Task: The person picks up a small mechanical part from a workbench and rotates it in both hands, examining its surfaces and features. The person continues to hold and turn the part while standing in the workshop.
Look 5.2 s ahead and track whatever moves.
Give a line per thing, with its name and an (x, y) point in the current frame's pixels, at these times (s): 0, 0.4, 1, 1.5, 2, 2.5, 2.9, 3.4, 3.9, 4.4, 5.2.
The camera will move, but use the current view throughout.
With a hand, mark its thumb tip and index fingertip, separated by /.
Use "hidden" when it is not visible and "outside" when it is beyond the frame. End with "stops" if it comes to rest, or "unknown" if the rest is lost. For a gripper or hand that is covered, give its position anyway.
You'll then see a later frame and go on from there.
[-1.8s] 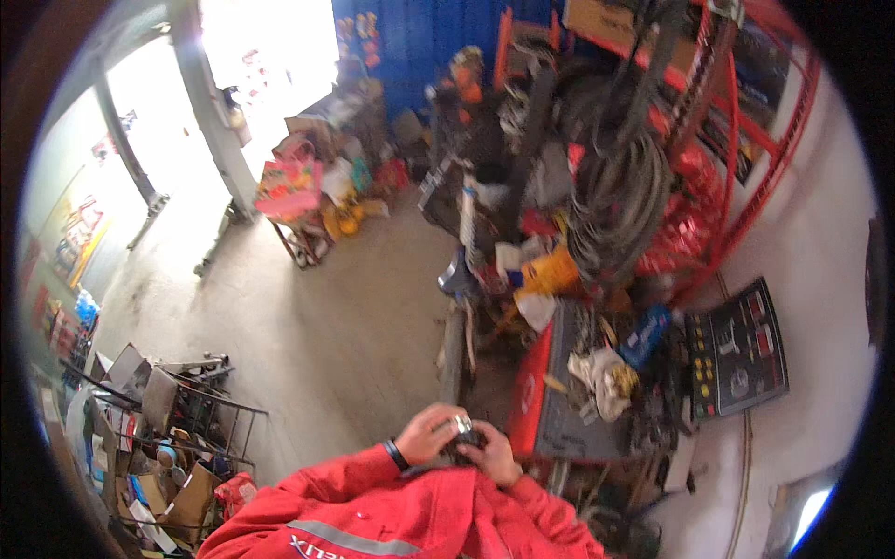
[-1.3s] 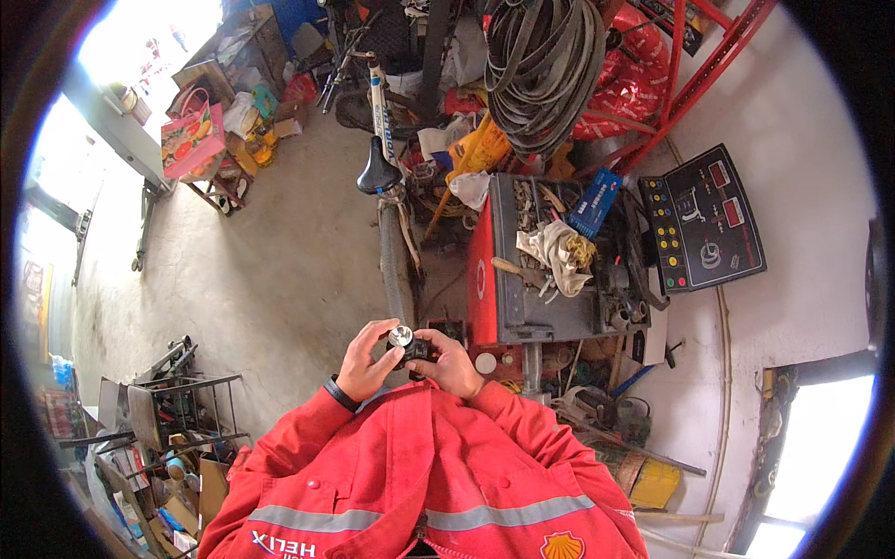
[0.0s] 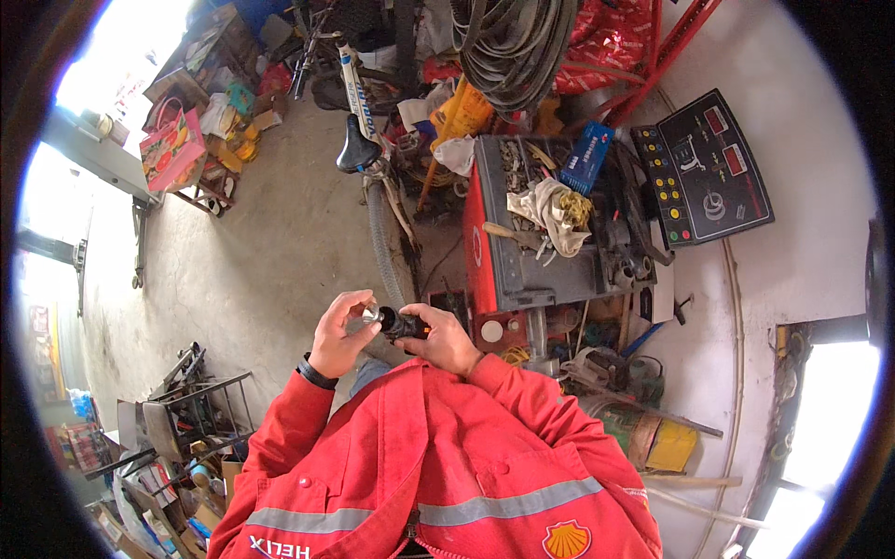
black headlamp with strap: (401, 326) (406, 315) (407, 316) (405, 321) (368, 333) (278, 350) (224, 374) (205, 371) (177, 302) (167, 278) (130, 300)
round shiny lens cap with gold rim: (371, 316) (376, 316) (380, 326) (383, 331) (341, 328) (260, 350) (212, 368) (192, 328) (178, 296) (170, 270) (133, 295)
left hand: (377, 331)/(372, 295) (375, 331)/(369, 303) (383, 334)/(377, 334) (389, 339)/(384, 321) (350, 345)/(333, 314) (265, 357)/(255, 339) (219, 376)/(208, 364) (209, 369)/(196, 363) (182, 299)/(174, 293) (170, 274)/(162, 269) (131, 296)/(125, 294)
right hand: (400, 346)/(402, 313) (405, 332)/(411, 301) (409, 331)/(417, 301) (404, 338)/(411, 306) (359, 355)/(358, 321) (283, 366)/(276, 341) (231, 381)/(226, 362) (192, 350)/(197, 349) (165, 295)/(175, 280) (166, 271)/(170, 270) (132, 297)/(135, 294)

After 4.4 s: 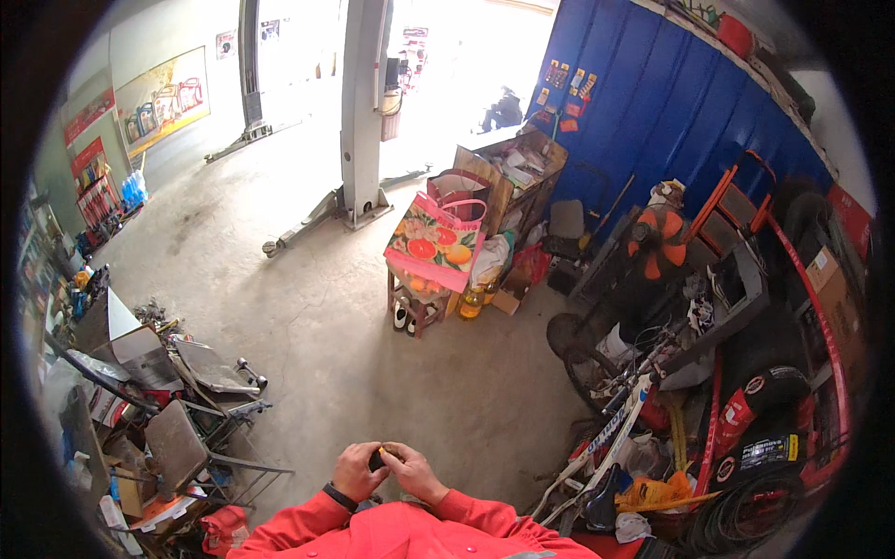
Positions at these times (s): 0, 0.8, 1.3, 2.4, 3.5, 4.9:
black headlamp with strap: (376, 460) (289, 383) (273, 367) (291, 338) (292, 338) (300, 341)
round shiny lens cap with gold rim: (383, 451) (297, 380) (280, 363) (300, 335) (303, 335) (308, 337)
left hand: (388, 468)/(380, 447) (298, 390)/(290, 372) (281, 373)/(271, 355) (300, 345)/(293, 328) (300, 347)/(294, 328) (308, 349)/(301, 330)
right hand: (383, 454)/(379, 444) (294, 385)/(297, 376) (280, 368)/(278, 362) (299, 341)/(299, 329) (301, 341)/(303, 333) (305, 337)/(312, 340)

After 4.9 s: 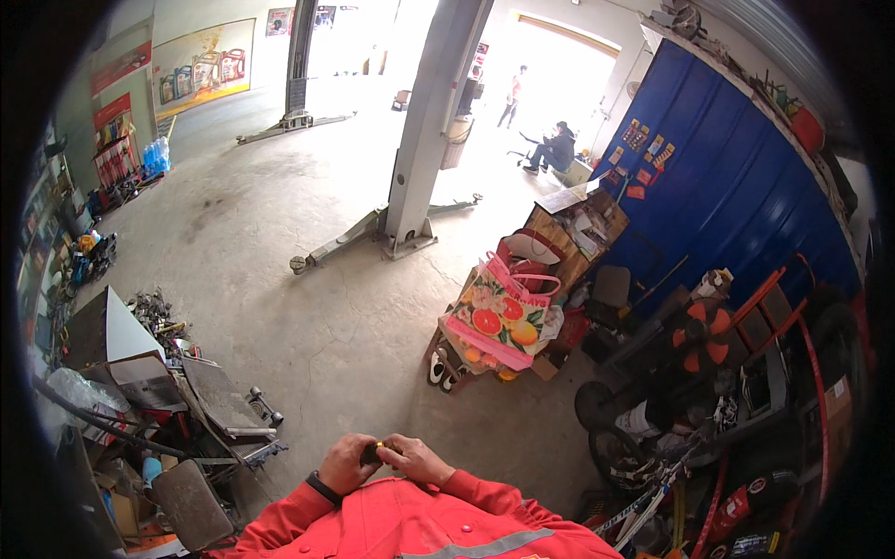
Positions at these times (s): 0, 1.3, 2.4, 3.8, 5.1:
black headlamp with strap: (371, 454) (369, 454) (364, 444) (330, 430) (351, 442)
round shiny lens cap with gold rim: (380, 449) (378, 449) (381, 441) (350, 426) (375, 440)
left hand: (381, 464)/(374, 443) (379, 462)/(373, 445) (373, 457)/(356, 427) (340, 439)/(324, 412) (362, 462)/(347, 422)
right hand: (379, 452)/(382, 449) (376, 453)/(375, 446) (378, 451)/(376, 431) (710, 286)/(758, 299) (368, 453)/(367, 428)

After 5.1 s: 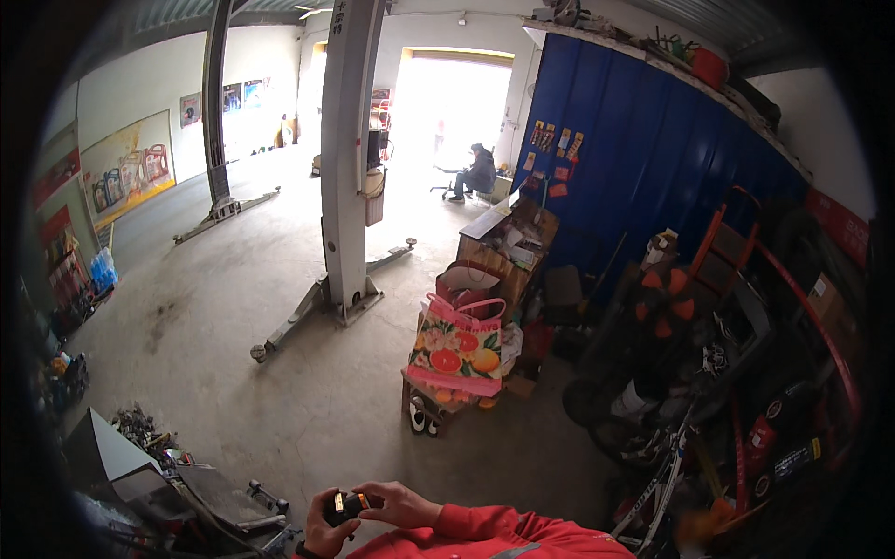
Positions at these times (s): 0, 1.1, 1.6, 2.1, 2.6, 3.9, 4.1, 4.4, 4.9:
left hand: (358, 523)/(334, 491) (368, 526)/(340, 493) (370, 525)/(340, 491) (356, 512)/(341, 492) (348, 512)/(338, 494) (348, 512)/(340, 497) (343, 509)/(342, 499) (339, 508)/(345, 501) (361, 522)/(340, 496)
right hand: (361, 513)/(353, 491) (366, 498)/(356, 497) (367, 491)/(360, 500) (362, 506)/(356, 489) (364, 512)/(355, 487) (366, 516)/(354, 495) (365, 515)/(352, 498) (364, 515)/(352, 498) (366, 506)/(366, 504)

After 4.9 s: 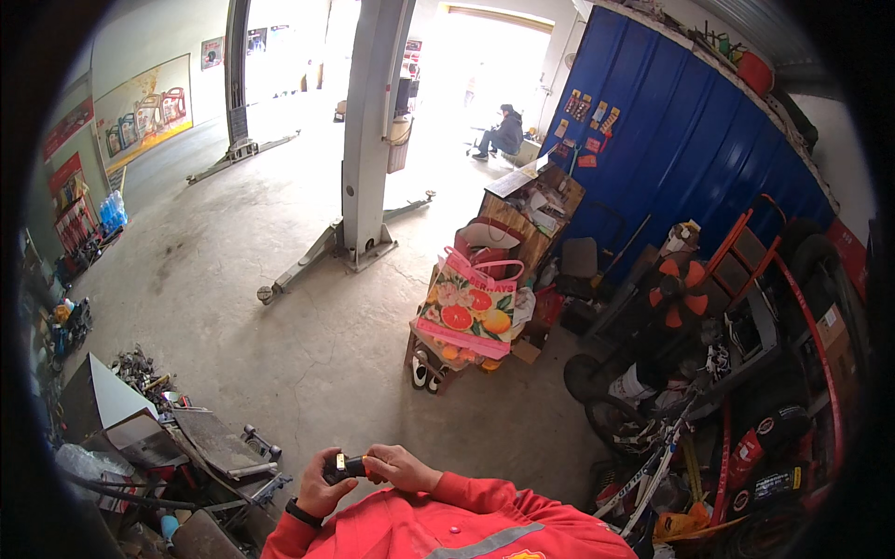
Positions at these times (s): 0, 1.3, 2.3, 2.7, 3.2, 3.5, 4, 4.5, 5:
black headlamp with strap: (345, 468) (349, 469) (350, 466) (350, 464) (348, 468) (350, 470) (351, 472) (352, 471) (367, 447)
round shiny lens cap with gold rim: hidden (369, 461) (372, 458) (369, 457) (368, 457) (370, 460) (371, 461) (373, 462) (385, 452)
left hand: (358, 481)/(338, 451) (365, 485)/(340, 451) (368, 488)/(343, 448) (366, 485)/(340, 447) (366, 487)/(340, 451) (368, 490)/(342, 453) (368, 490)/(343, 454) (370, 491)/(345, 455) (365, 484)/(355, 460)
right hand: (364, 464)/(363, 462) (367, 459)/(368, 469) (372, 457)/(364, 456) (368, 459)/(358, 452) (367, 459)/(357, 456) (369, 461)/(359, 458) (370, 461)/(358, 459) (369, 464)/(358, 460) (394, 434)/(369, 450)

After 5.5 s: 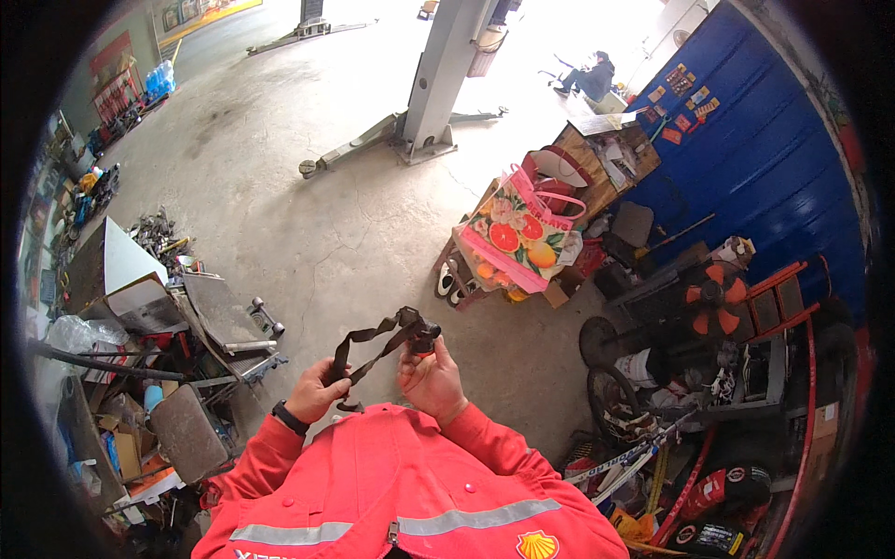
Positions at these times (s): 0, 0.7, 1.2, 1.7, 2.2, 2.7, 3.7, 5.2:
black headlamp with strap: (417, 331) (427, 329) (427, 329) (409, 325) (371, 370) (379, 366) (410, 337) (288, 221)
round shiny lens cap with gold rim: (413, 356) (430, 350) (433, 346) (433, 343) (389, 369) (406, 364) (436, 341) (309, 216)
left hand: (347, 382)/(348, 368) (316, 367)/(321, 355) (311, 365)/(313, 348) (357, 396)/(357, 380) (363, 389)/(376, 373) (364, 351)/(368, 341) (411, 361)/(412, 354) (272, 219)/(290, 220)
right hand: (440, 336)/(412, 337) (449, 335)/(425, 338) (451, 334)/(427, 339) (418, 344)/(428, 332) (385, 379)/(385, 355) (404, 381)/(394, 351) (427, 348)/(426, 331) (301, 222)/(302, 215)

